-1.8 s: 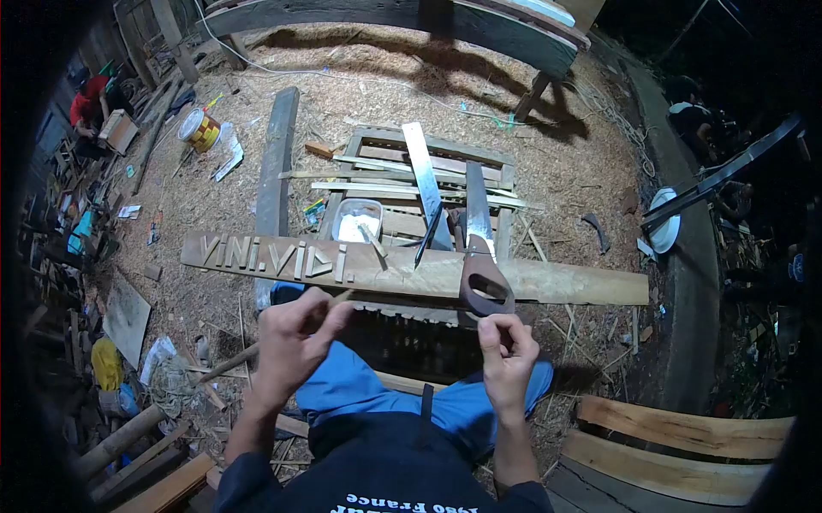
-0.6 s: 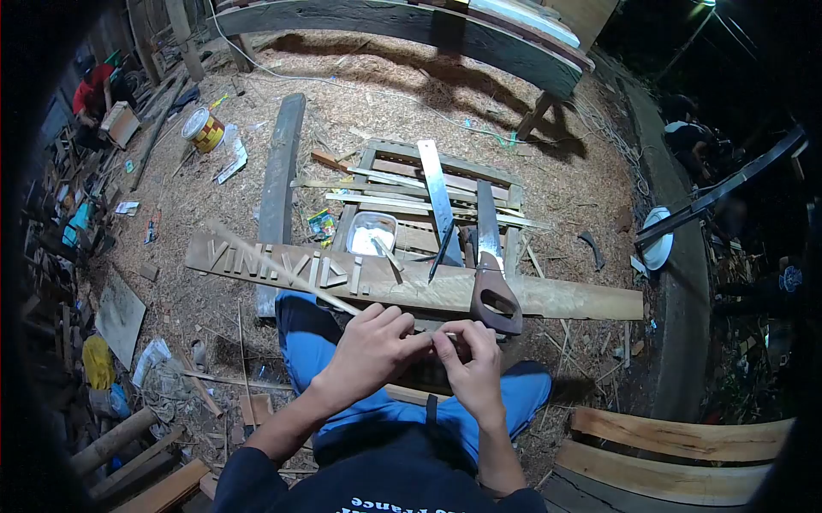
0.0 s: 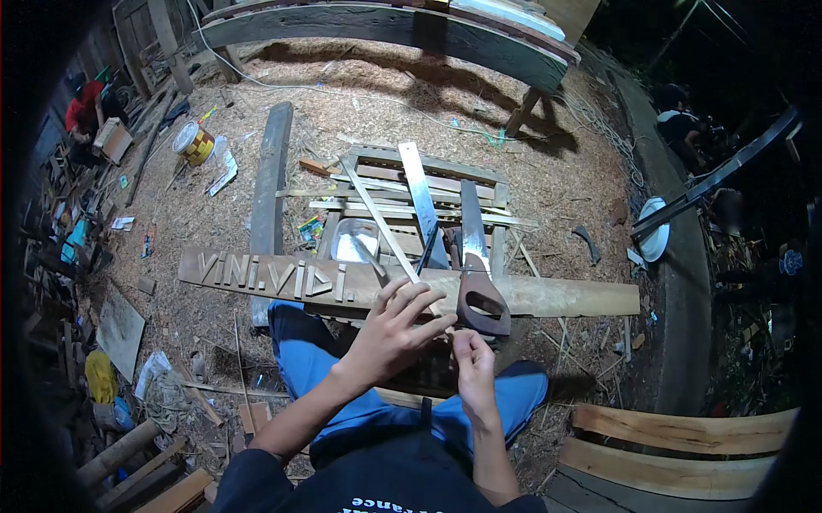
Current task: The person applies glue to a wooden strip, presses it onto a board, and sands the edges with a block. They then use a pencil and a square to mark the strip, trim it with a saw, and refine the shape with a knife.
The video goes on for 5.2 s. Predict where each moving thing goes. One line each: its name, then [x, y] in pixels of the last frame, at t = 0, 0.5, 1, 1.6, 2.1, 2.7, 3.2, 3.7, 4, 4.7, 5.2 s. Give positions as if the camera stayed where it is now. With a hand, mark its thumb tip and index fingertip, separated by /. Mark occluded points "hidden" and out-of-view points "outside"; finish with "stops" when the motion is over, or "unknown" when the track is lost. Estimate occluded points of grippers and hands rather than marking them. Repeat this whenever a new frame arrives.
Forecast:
long thin wooden strip: [389, 236] [448, 225] [449, 235] stops
hand saw with brown handle: [477, 262] [477, 262] [477, 262] [477, 262] [477, 262] [477, 262] [474, 262] [481, 261] [499, 260] [493, 247] [493, 247]
short wooden piece: hidden hidden hidden [433, 329] [432, 340] [432, 341] [463, 315] [466, 311] [494, 297] [449, 280] [417, 259]
left hand: [432, 336]/[452, 316] [409, 337]/[417, 316] [408, 344]/[416, 326] [424, 349]/[429, 330] [420, 348]/[423, 334] [423, 355]/[427, 343] [427, 333]/[432, 319] [431, 336]/[437, 324] [431, 335]/[437, 325] [397, 324]/[401, 313] [367, 286]/[370, 272]
right hand: [457, 330]/[448, 336] [472, 306]/[462, 318] [448, 312]/[446, 308] [442, 327]/[437, 325] [431, 339]/[430, 338] [435, 342]/[435, 342] [460, 316]/[467, 308] [463, 312]/[468, 306] [490, 301]/[497, 294] [442, 280]/[450, 275] [412, 261]/[419, 263]

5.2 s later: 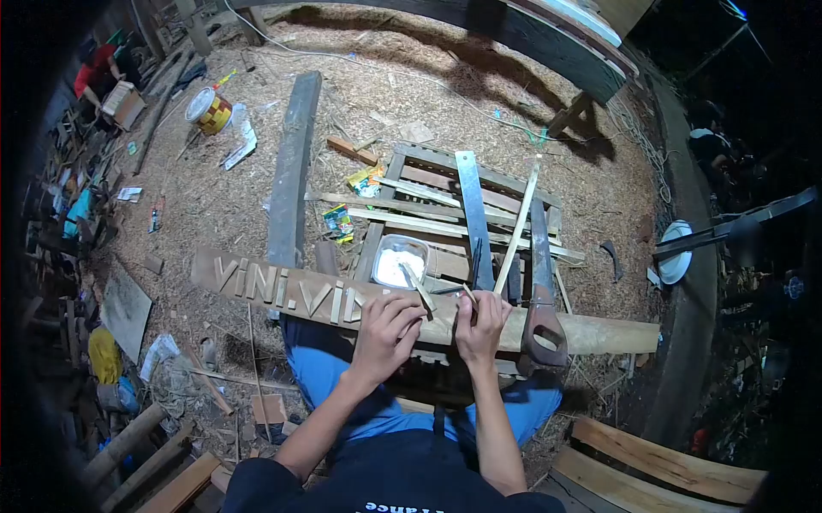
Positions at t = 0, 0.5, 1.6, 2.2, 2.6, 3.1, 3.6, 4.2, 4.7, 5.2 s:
long thin wooden strip: [518, 228] [518, 228] [518, 228] [505, 252] [501, 258] [499, 262] [505, 259] [502, 260] [491, 247] [489, 248]
short wooden piece: [469, 294] [475, 299] [480, 301] [534, 295] [516, 298] [498, 311] [501, 325] [516, 338] [504, 337] [502, 338]
left hand: [416, 323]/[421, 310] [421, 315]/[423, 301] [437, 355]/[444, 341] [494, 340]/[492, 311] [474, 347]/[480, 319] [464, 351]/[469, 329] [482, 356]/[482, 334] [486, 357]/[490, 342] stops
right hand: [464, 297]/[470, 297] [471, 299]/[473, 297] [482, 305]/[477, 303] [536, 301]/[532, 294] [515, 299]/[512, 295] [499, 314]/[499, 311] [507, 332]/[506, 317] [520, 340]/[520, 330] [517, 339]/[512, 337] [510, 347]/[507, 336]

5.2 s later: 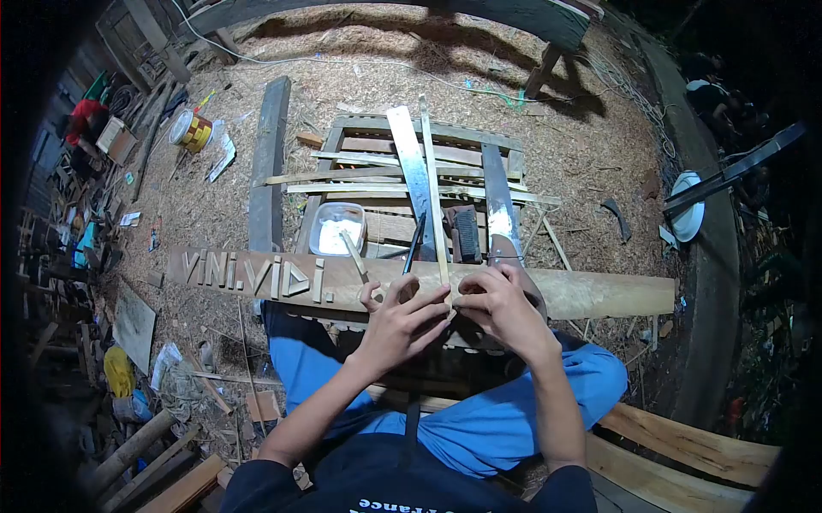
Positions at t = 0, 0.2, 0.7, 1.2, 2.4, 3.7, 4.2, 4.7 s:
long thin wooden strip: [435, 203] [435, 200] [435, 193] [431, 165] stops
short wooden piece: [453, 301] [453, 299] [453, 301] [422, 295] [375, 288] [377, 285] [380, 294] [478, 239]
short wooden piece: hidden hidden [450, 317] [419, 308] [354, 276] [353, 285] [399, 291] [452, 298]
left hand: [444, 322]/[443, 307] [447, 326]/[445, 310] [445, 323]/[443, 309] [409, 326]/[411, 310] [363, 306]/[359, 292] [364, 307]/[340, 261] [383, 323]/[353, 272] [451, 273]/[453, 247]
right hand: [465, 313]/[459, 299] [465, 311]/[459, 299] [464, 307]/[460, 292] [421, 293]/[406, 262] [389, 288]/[377, 265] [386, 298]/[378, 271] [396, 306]/[374, 292] [491, 253]/[497, 246]

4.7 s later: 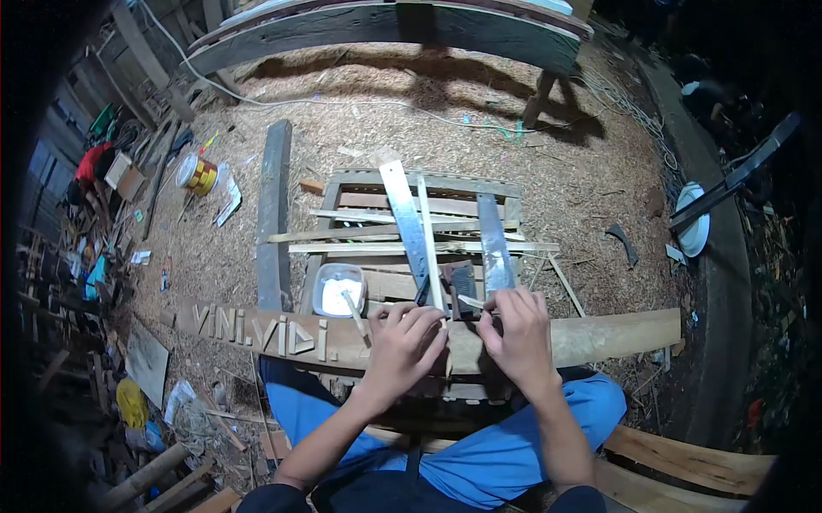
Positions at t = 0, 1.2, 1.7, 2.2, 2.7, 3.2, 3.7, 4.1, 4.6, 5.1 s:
dark sanding block: [461, 285] [434, 304] [430, 304] [438, 294] [435, 286] [441, 289] [431, 295] [433, 288] [440, 300] [434, 275]
short wooden piece: [471, 303] [452, 326] [463, 322] [467, 289] [458, 291] [468, 277] [455, 291] [461, 291] [466, 287] [458, 300]
left hand: [446, 335]/[447, 311] [408, 312]/[423, 279] [449, 331]/[413, 267] [452, 314]/[423, 261] [437, 311]/[409, 264] [449, 314]/[419, 266] [441, 302]/[407, 253] [448, 298]/[412, 248] [447, 308]/[420, 257] [442, 287]/[417, 239]
right hand: [485, 315]/[490, 309] [459, 323]/[458, 314] [472, 310]/[459, 309] [475, 300]/[477, 290] [464, 298]/[465, 296] [472, 288]/[477, 290] [466, 302]/[467, 288] [472, 306]/[472, 293] [467, 300]/[470, 288] [464, 304]/[464, 289]

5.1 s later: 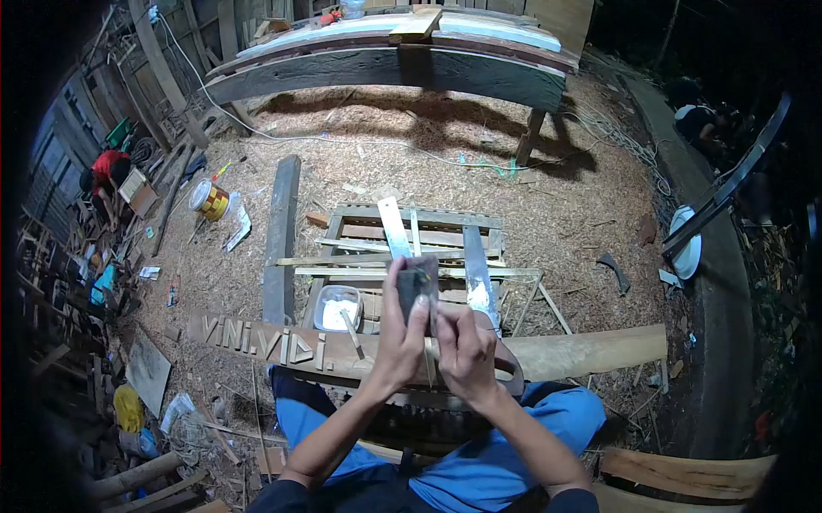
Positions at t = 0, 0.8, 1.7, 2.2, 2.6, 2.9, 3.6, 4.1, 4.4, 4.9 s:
dark sanding block: [416, 290] [440, 311] [423, 305] [414, 293] [422, 299] [420, 297] [420, 304] [405, 296] [410, 298] [419, 309]
short wooden piece: [434, 309] [462, 298] [444, 298] [430, 313] [444, 310] [442, 317] [444, 316] [426, 323] [431, 323] [441, 315]
left hand: [421, 297]/[402, 259] [445, 314]/[426, 272] [427, 310]/[403, 266] [420, 301]/[402, 263] [424, 297]/[405, 260] [419, 298]/[399, 261] [421, 311]/[404, 272] [400, 298]/[391, 259] [409, 299]/[394, 262] [417, 308]/[401, 271]
right hand: [440, 312]/[440, 300] [467, 303]/[468, 294] [447, 307]/[449, 296] [432, 323]/[433, 313] [448, 318]/[451, 305] [444, 321]/[445, 308] [443, 320]/[447, 309] [430, 329]/[430, 318] [431, 330]/[433, 323] [439, 322]/[444, 316]

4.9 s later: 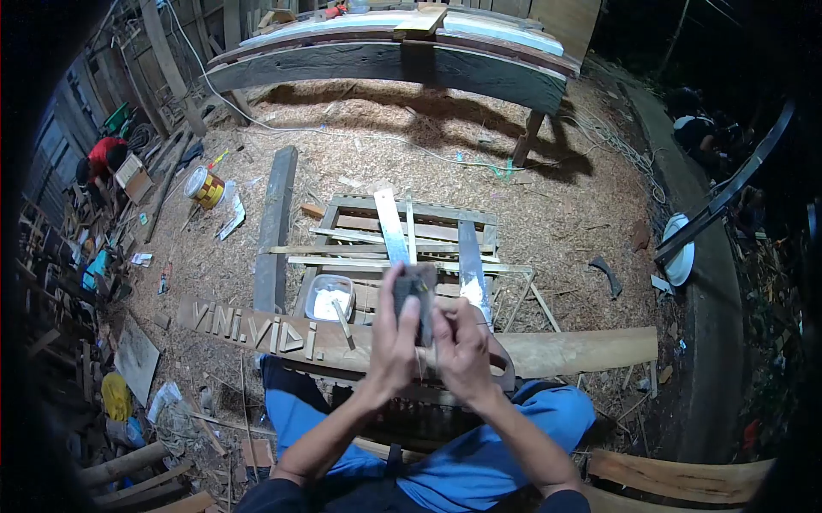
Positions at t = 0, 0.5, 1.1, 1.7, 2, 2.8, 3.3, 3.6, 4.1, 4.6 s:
dark sanding block: [414, 298] [422, 312] [420, 307] [411, 313] [410, 302] [411, 309] [409, 306] [418, 321] [421, 314] [410, 311]
short wooden piece: [435, 305] [445, 294] [442, 296] [432, 301] [430, 312] [433, 300] [430, 307] [440, 303] [456, 302] [460, 326]
left hand: [411, 296]/[397, 259] [421, 314]/[403, 273] [418, 307]/[402, 268] [407, 309]/[394, 271] [407, 301]/[393, 265] [410, 312]/[397, 273] [409, 307]/[393, 268] [417, 321]/[404, 283] [415, 307]/[410, 274] [400, 307]/[396, 270]
right hand: [433, 312]/[438, 307] [444, 302]/[447, 294] [439, 307]/[444, 301] [430, 312]/[433, 305] [431, 315]/[435, 310] [430, 309]/[434, 306] [429, 314]/[431, 309] [438, 309]/[442, 308] [451, 307]/[449, 301] [461, 320]/[456, 304]

